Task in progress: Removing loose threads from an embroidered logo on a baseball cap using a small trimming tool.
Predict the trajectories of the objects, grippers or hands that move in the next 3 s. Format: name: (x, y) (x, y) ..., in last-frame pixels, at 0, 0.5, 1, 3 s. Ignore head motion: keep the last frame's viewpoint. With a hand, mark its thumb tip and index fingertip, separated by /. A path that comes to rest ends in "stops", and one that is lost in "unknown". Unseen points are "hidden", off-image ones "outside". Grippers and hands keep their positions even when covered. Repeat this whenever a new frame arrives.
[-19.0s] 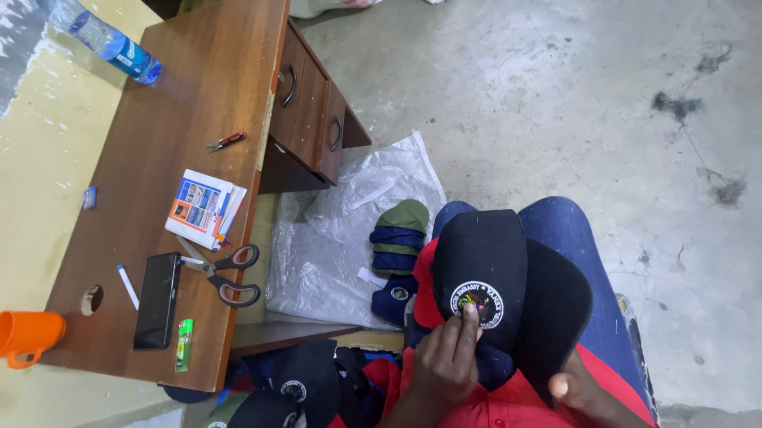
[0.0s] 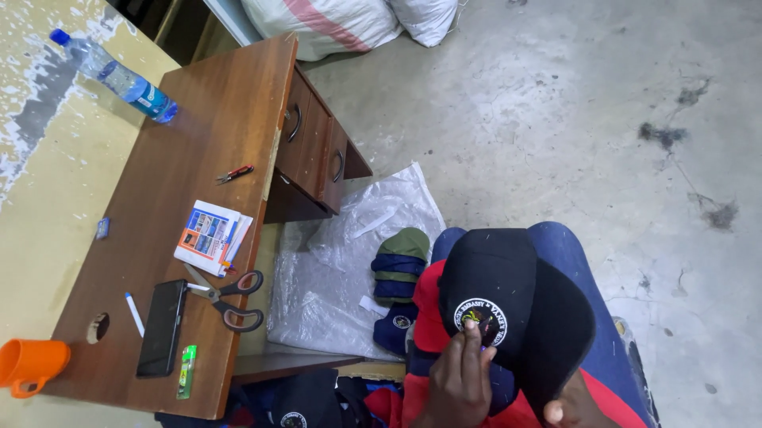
black baseball cap with round embroidered logo: hidden (503, 307) (473, 312) (470, 294)
small purple lighter: hidden hidden (428, 289) (188, 367)
left hand: (491, 349)/(472, 324) (474, 341)/(470, 318) (438, 289)/(457, 265) (173, 388)/(166, 388)

